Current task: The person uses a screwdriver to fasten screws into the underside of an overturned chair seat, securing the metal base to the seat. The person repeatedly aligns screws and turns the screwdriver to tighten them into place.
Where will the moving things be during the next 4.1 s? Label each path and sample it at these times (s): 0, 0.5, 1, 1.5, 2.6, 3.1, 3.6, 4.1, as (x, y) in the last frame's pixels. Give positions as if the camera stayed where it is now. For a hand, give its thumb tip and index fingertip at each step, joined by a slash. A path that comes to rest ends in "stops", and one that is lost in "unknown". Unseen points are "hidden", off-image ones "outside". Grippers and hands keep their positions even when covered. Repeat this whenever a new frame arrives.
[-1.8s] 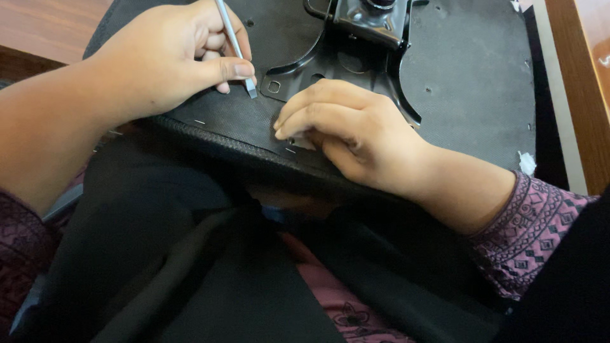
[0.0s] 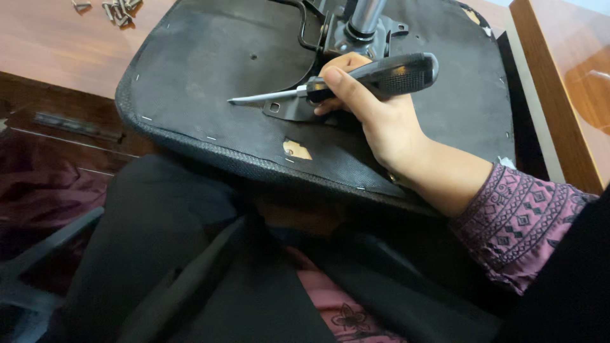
black-handled flathead screwdriver: (335, 86) (329, 81) (327, 82) (324, 97) (320, 101) (328, 90) (368, 21) (368, 33)
silver screw: hidden hidden hidden (273, 76) (119, 42) (117, 42) stops
right hand: (334, 72)/(322, 84) (333, 67)/(318, 76) (328, 68)/(316, 76) (312, 98)/(291, 89) (305, 115)/(290, 93) (315, 94)/(305, 69) (401, 4)/(386, 5) (381, 3)/(373, 6)

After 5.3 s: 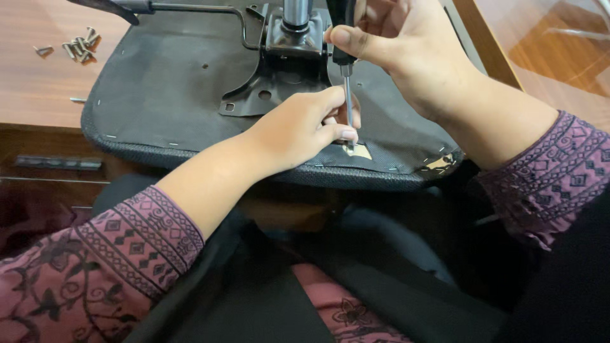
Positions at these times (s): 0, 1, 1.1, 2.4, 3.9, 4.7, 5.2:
black-handled flathead screwdriver: (343, 40) (353, 31) (351, 33) (354, 19) (334, 28) (328, 27) (320, 25)
left hand: (348, 132)/(351, 121) (252, 78)/(235, 80) (249, 77)/(232, 84) (337, 7)/(352, 42) (322, 46)/(333, 35) (329, 43)/(312, 29) (307, 21)/(337, 2)
right hand: (340, 38)/(345, 15) (348, 35)/outside (343, 35)/outside (349, 32)/outside (354, 32)/(346, 11) (329, 97)/(322, 90) (335, 86)/(326, 83)

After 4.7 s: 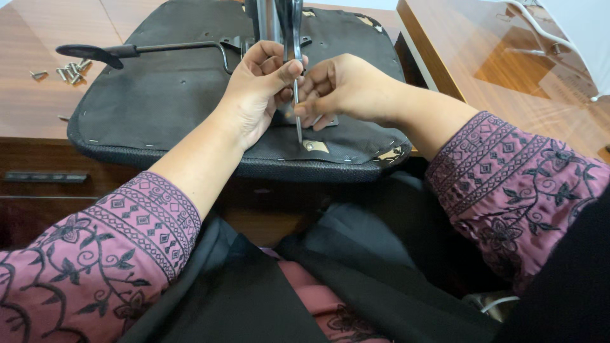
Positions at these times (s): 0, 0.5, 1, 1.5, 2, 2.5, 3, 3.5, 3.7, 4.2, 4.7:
black-handled flathead screwdriver: (294, 52) (287, 51) (289, 49) (296, 54) (308, 52) (311, 53) (310, 53) (312, 52) (310, 52) (305, 53) (318, 48)
left hand: (296, 65)/(283, 56) (275, 48)/(301, 33) (279, 51)/(298, 29) (290, 55)/(310, 33) (303, 62)/(321, 45) (315, 136)/(316, 129) (313, 134)/(314, 127) (314, 134)/(317, 126) (314, 131)/(310, 132) (314, 137)/(312, 135) (313, 128)/(316, 121)
right hand: (299, 110)/(294, 106) (305, 101)/(298, 100) (300, 102)/(294, 102) (309, 109)/(307, 101) (305, 14)/(310, 21) (302, 17)/outside (301, 11)/(302, 8) (299, 13)/(302, 13) (290, 23)/(299, 12) (308, 13)/(291, 14) (312, 7)/(317, 9)

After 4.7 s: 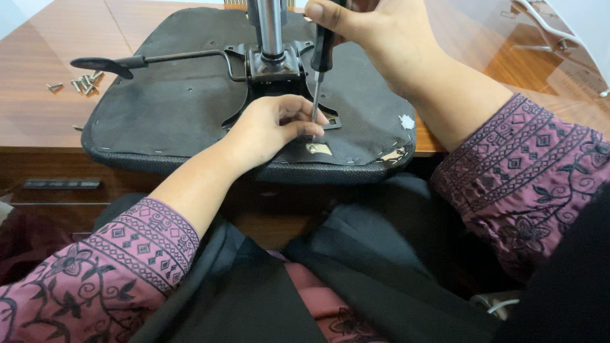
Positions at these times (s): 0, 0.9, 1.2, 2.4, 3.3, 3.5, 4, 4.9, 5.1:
black-handled flathead screwdriver: (323, 51) (314, 51) (314, 51) (318, 52) (322, 51) (324, 51) (319, 52) (312, 50) (310, 51)
left hand: (319, 131)/(323, 124) (320, 137)/(324, 133) (318, 134)/(319, 135) (318, 134)/(320, 135) (321, 134)/(323, 135) (320, 135)/(322, 135) (324, 139)/(305, 134) (325, 137)/(314, 132) (325, 136)/(312, 133)
right hand: (316, 11)/(321, 12) (292, 62)/(306, 27) (299, 56)/(308, 25) (303, 56)/(315, 29) (306, 58)/(312, 21) (314, 59)/(314, 22) (324, 61)/(301, 27) (302, 35)/(292, 30) (300, 40)/(309, 38)

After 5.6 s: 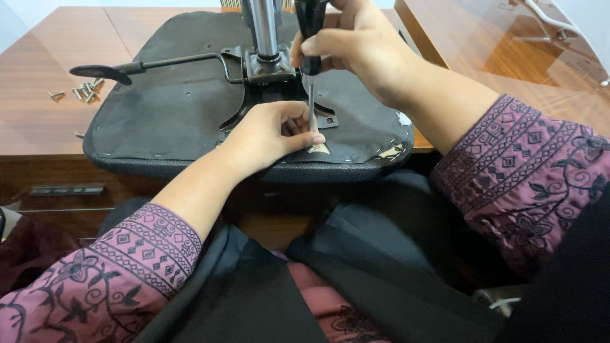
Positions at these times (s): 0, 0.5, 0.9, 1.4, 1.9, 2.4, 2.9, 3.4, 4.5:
black-handled flathead screwdriver: (311, 52) (309, 53) (291, 54) (294, 54) (291, 55) stops
left hand: (322, 139)/(309, 138) (320, 138)/(322, 125) (310, 126)/(306, 115) (307, 115)/(303, 116) (304, 117)/(301, 118) stops
right hand: (312, 46)/(297, 11) (304, 66)/(300, 1) (316, 155)/(316, 122) (315, 154)/(326, 148) (315, 151)/(308, 149) (313, 153)/(321, 148) (319, 152)/(310, 148) (320, 151)/(310, 151) (315, 147)/(316, 145)

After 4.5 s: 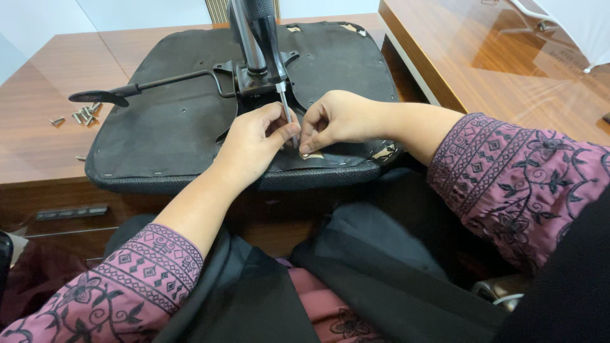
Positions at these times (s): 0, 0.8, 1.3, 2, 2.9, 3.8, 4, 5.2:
black-handled flathead screwdriver: (276, 69) (272, 74) (277, 75) (280, 75) (291, 70) (293, 67) (287, 65) (285, 70)
left hand: (296, 128)/(293, 128) (295, 128)/(294, 124) (297, 127)/(301, 125) (299, 131)/(301, 127) (303, 138)/(294, 135) (308, 142)/(291, 135) stops
right hand: (306, 152)/(307, 150) (292, 98)/(281, 75) (285, 97)/(274, 75) (284, 95)/(275, 76) (285, 72)/(280, 59) (284, 74)/(272, 66) (286, 73)/(266, 59) (285, 80)/(278, 81)

